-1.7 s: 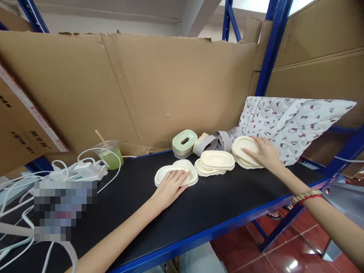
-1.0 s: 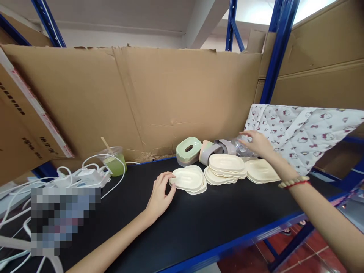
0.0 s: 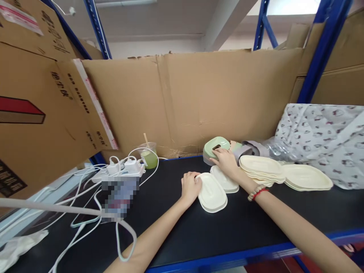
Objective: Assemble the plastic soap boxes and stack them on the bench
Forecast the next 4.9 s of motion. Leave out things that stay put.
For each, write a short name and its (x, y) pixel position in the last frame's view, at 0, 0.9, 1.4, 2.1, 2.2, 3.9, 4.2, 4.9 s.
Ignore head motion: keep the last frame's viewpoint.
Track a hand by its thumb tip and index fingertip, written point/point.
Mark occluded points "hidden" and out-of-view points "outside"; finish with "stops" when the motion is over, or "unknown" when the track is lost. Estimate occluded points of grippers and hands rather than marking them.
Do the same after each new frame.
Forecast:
cream soap box base: (210, 192) (186, 176) (183, 178) (190, 183) (191, 177) (194, 182) (192, 180) hidden
green slotted soap tray: (217, 146) (198, 150) (183, 178) (190, 184) (192, 178) (194, 181) (193, 178) (191, 175)
clear lid with sticker: hidden hidden hidden hidden hidden hidden (281, 130) (191, 171)
left hand: (197, 178)/(201, 177) (174, 170)/(179, 169) (182, 171)/(181, 169) (188, 172)/(191, 175) (191, 176)/(194, 177) (187, 176)/(191, 178) (183, 172)/(192, 173) (187, 171)/(191, 166)
right hand: (210, 157)/(210, 155) (206, 165)/(200, 163) (193, 186)/(190, 164) (190, 178)/(191, 174) (193, 173)/(192, 172) unknown

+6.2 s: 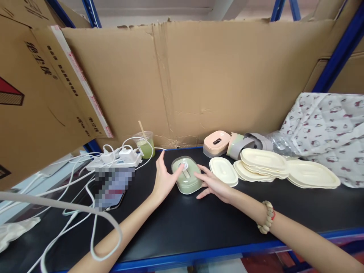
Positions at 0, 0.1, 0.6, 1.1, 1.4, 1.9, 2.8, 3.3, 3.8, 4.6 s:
green slotted soap tray: (187, 176) (185, 174) (172, 161) (168, 156) stops
clear lid with sticker: (186, 171) (185, 171) (172, 157) (168, 154) stops
left hand: (182, 164)/(168, 153) (188, 170)/(183, 156) (177, 167)/(180, 159) (180, 169)/(181, 161) (192, 182)/(198, 180) (193, 187)/(200, 185) (193, 185)/(199, 184) stops
right hand: (191, 173)/(193, 165) (191, 173)/(191, 165) (238, 141)/(233, 136) (241, 145)/(241, 144) (233, 153)/(239, 144) (239, 148)/(238, 142) (235, 160)/(239, 140) (236, 156)/(237, 140) (232, 152)/(234, 140) (230, 153)/(239, 142)

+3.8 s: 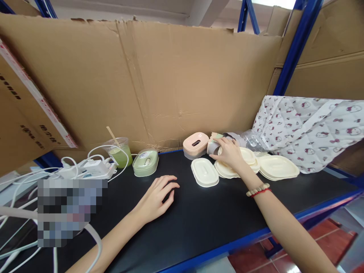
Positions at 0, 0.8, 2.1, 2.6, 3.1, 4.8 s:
cream soap box base: (205, 172) (205, 172) (202, 174) (195, 178) (172, 176) (176, 187)
lilac slotted soap tray: (213, 148) (215, 148) (165, 180) (162, 182) (163, 182) (175, 190)
left hand: (172, 190)/(178, 190) (172, 190)/(178, 190) (162, 176)/(164, 176) (157, 172)/(167, 180) (156, 171)/(162, 167) (169, 178)/(174, 178)
right hand: (211, 153)/(212, 141) (210, 154)/(217, 142) (193, 168)/(190, 163) (196, 170)/(196, 169) (178, 169)/(177, 161) (247, 142)/(258, 141)

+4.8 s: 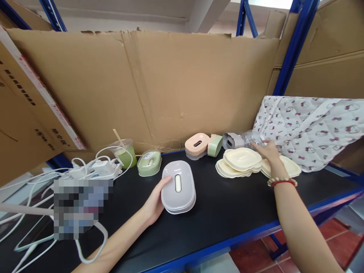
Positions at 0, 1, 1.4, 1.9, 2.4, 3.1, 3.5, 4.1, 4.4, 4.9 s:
lilac slotted soap tray: (178, 187) (176, 177) (176, 177) (175, 180) (176, 178) (175, 180) (176, 189) (175, 173) (173, 167) (168, 159)
clear lid with sticker: (254, 140) (176, 171) (176, 173) (176, 177) (176, 175) (176, 176) (177, 187) (175, 169) (172, 164) (168, 156)
cream soap box base: hidden hidden hidden hidden hidden hidden hidden (243, 158) (243, 158) (250, 156)
left hand: (172, 177)/(177, 177) (173, 174)/(173, 166) (173, 175)/(173, 167) (170, 173)/(172, 168) (172, 173)/(177, 172) (171, 170)/(175, 174) (169, 170)/(175, 173) (179, 189)/(185, 175) (169, 179)/(181, 174) (194, 178)/(198, 173)
right hand: (248, 142)/(259, 141) (178, 177)/(177, 163) (179, 172)/(179, 171) (179, 171)/(177, 175) (179, 173)/(175, 172) (181, 176)/(181, 174) (179, 177)/(181, 184) (182, 179)/(180, 170) (197, 164)/(190, 159) (232, 157)/(223, 154)

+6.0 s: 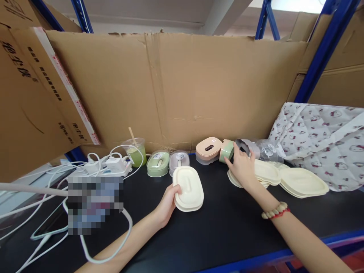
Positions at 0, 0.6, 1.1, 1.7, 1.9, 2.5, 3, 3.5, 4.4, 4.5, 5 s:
cream soap box base: (188, 188) (190, 193) (187, 189) (168, 176) (172, 178) (183, 179) (185, 189) (189, 194) hidden hidden hidden
green slotted soap tray: (227, 152) (228, 147) (221, 147) (197, 170) (199, 166) (185, 179) (184, 190) (188, 195) (189, 176) (188, 176) (191, 178)
clear lid with sticker: hidden hidden hidden hidden hidden (268, 151) (268, 151) (269, 150) (187, 171) (187, 172) (190, 176)
pink slotted soap tray: hidden hidden (219, 159) (194, 190) (213, 186) stops
left hand: (181, 193)/(183, 188) (182, 181)/(190, 184) (182, 179)/(186, 178) (161, 172)/(163, 170) (164, 172)/(168, 170) (183, 181)/(181, 173) (181, 178)/(182, 179) (179, 180)/(186, 184) (177, 169)/(185, 164) (179, 170)/(185, 165) (187, 180)/(185, 166)
right hand: (226, 155)/(231, 143) (223, 153)/(219, 145) (222, 156)/(215, 148) (204, 183)/(192, 180) (206, 178)/(196, 171) (193, 190)/(196, 165) (217, 160)/(215, 149) (259, 155)/(270, 148) (188, 191)/(190, 169) (188, 192)/(188, 170) (194, 177)/(193, 170)

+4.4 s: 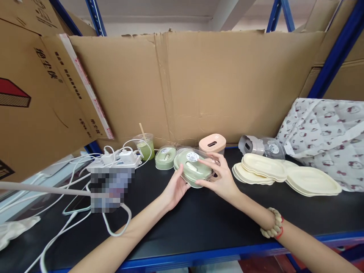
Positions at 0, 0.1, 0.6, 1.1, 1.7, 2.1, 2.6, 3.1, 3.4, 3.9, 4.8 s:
green slotted soap tray: (195, 170) (194, 170) (196, 171) (199, 166) (168, 152) stops
clear lid with sticker: (193, 164) (193, 164) (196, 168) (199, 163) (168, 148) stops
pink slotted soap tray: (216, 178) (216, 178) (216, 178) (216, 178) (216, 178) (215, 174) (214, 171) (219, 174) (217, 172) (213, 170) (205, 178)
cream soap box base: hidden hidden hidden hidden (267, 167) (267, 167) (267, 167) (259, 163) (250, 155) (189, 166) (197, 161)
left hand: (183, 162)/(191, 159) (185, 163)/(191, 159) (193, 171)/(191, 160) (200, 175)/(188, 162) (159, 142)/(161, 141) (169, 146)/(157, 143) (175, 148)/(168, 141) (217, 194)/(225, 187) (215, 191)/(219, 177) (182, 158)/(184, 156) (194, 161)/(197, 158)
right hand: (194, 182)/(195, 162) (193, 183)/(194, 164) (200, 170)/(199, 164) (203, 163)/(199, 160) (212, 163)/(207, 155) (205, 185)/(201, 167) (207, 177)/(204, 168) (242, 163)/(249, 161) (242, 158)/(244, 157) (205, 180)/(204, 159) (205, 168)/(204, 155)

